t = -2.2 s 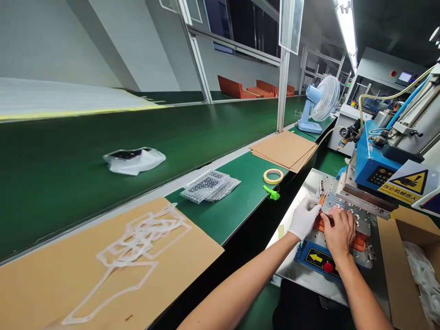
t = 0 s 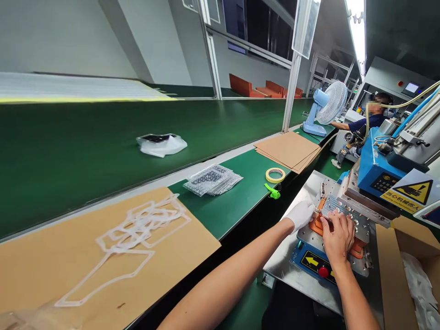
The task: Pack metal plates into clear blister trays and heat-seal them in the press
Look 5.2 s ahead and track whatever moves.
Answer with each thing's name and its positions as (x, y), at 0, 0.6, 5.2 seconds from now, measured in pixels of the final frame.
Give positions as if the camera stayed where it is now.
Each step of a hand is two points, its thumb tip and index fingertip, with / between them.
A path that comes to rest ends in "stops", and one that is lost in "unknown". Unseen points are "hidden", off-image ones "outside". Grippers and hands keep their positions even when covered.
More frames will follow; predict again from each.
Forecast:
left hand: (318, 209)/(315, 213) (319, 211)/(322, 210) outside
right hand: (324, 218)/(328, 215) (324, 217)/(328, 214) outside

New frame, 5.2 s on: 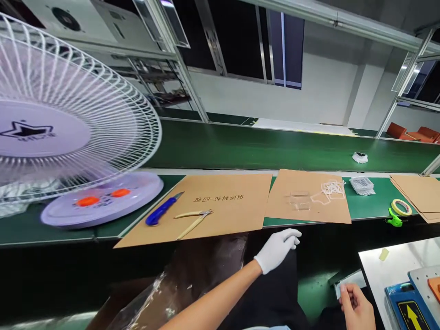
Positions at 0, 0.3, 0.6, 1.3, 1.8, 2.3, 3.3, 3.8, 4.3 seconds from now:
white frame-shaped gasket: (320, 198) (320, 198) (318, 198) (311, 210) (320, 228) (303, 220) (295, 196) stops
left hand: (295, 240)/(301, 238) (288, 238)/(296, 238) (285, 239)/(293, 241) (308, 215)/(311, 197) (319, 235)/(327, 214) (302, 211)/(302, 216) (291, 191)/(291, 192) (290, 195)/(291, 193) (289, 192)/(290, 188)
right hand: (342, 286)/(339, 294) (328, 202)/(328, 204) (324, 195)/(326, 198) (315, 202)/(313, 201) (322, 224)/(320, 217) (308, 219)/(311, 214) (301, 191)/(304, 194) (300, 191)/(303, 192) (302, 192)/(305, 189)

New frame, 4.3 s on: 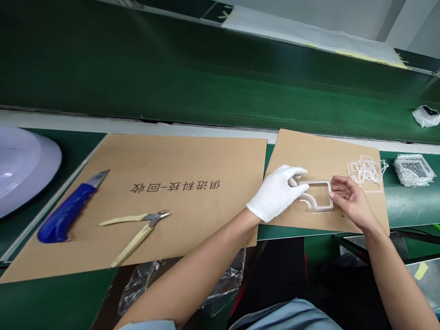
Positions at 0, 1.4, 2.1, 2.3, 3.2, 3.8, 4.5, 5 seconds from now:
white frame-shaped gasket: (316, 194) (317, 199) (318, 199) (318, 200) (317, 199) (318, 200) (317, 202) (320, 204)
left hand: (306, 186)/(306, 175) (304, 184)/(307, 181) (306, 190)/(308, 183) (305, 190)/(307, 182) (303, 196)/(308, 184) (303, 192)/(307, 184) (307, 204)/(309, 184) (317, 215)/(319, 191)
right hand: (329, 192)/(332, 179) (318, 185)/(322, 181) (311, 202)/(322, 179) (319, 200)/(327, 179) unknown

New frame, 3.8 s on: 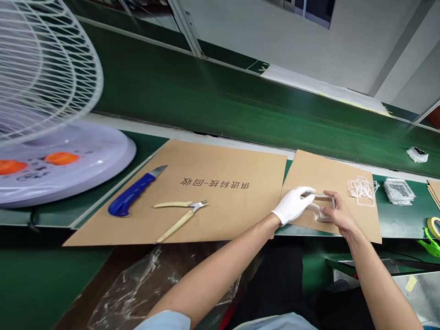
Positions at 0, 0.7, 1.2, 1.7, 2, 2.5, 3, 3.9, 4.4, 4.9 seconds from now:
left hand: (313, 197)/(315, 192) (316, 207)/(317, 192) (322, 218)/(324, 199) (319, 217)/(323, 199) (318, 210)/(321, 191) (322, 197)/(318, 200) (314, 196)/(315, 196) (324, 211)/(320, 193) (397, 209)/(400, 198) (406, 194)/(400, 191)

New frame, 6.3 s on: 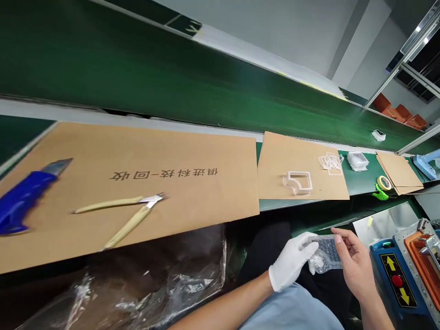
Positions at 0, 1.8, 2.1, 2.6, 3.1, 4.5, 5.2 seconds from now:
black metal plate with silver rim: (327, 252) hidden (313, 252) (314, 244) (332, 240) (317, 192) (336, 236)
small bubble wrap pouch: (325, 254) (357, 258) (319, 282) (293, 258) hidden hidden hidden
right hand: (337, 238)/(331, 234) (354, 247)/(356, 238) (311, 269)/(315, 232) (321, 259)/(318, 220) (343, 261)/(333, 218) (328, 199)/(318, 189) (342, 243)/(326, 231)

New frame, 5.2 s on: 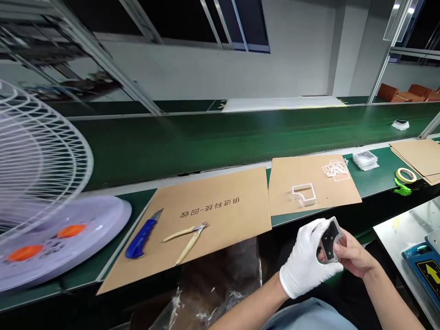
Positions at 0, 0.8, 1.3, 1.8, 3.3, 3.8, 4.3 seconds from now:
black metal plate with silver rim: (329, 240) (321, 255) (321, 242) (326, 239) (304, 191) stops
left hand: (334, 262)/(329, 221) (320, 277)/(322, 234) (314, 255)/(316, 223) (329, 261)/(320, 225) (307, 195)/(302, 190) stops
right hand: (334, 247)/(324, 236) (325, 249)/(314, 252) (343, 234)/(314, 250) (337, 230)/(314, 230) (306, 204)/(307, 181) stops

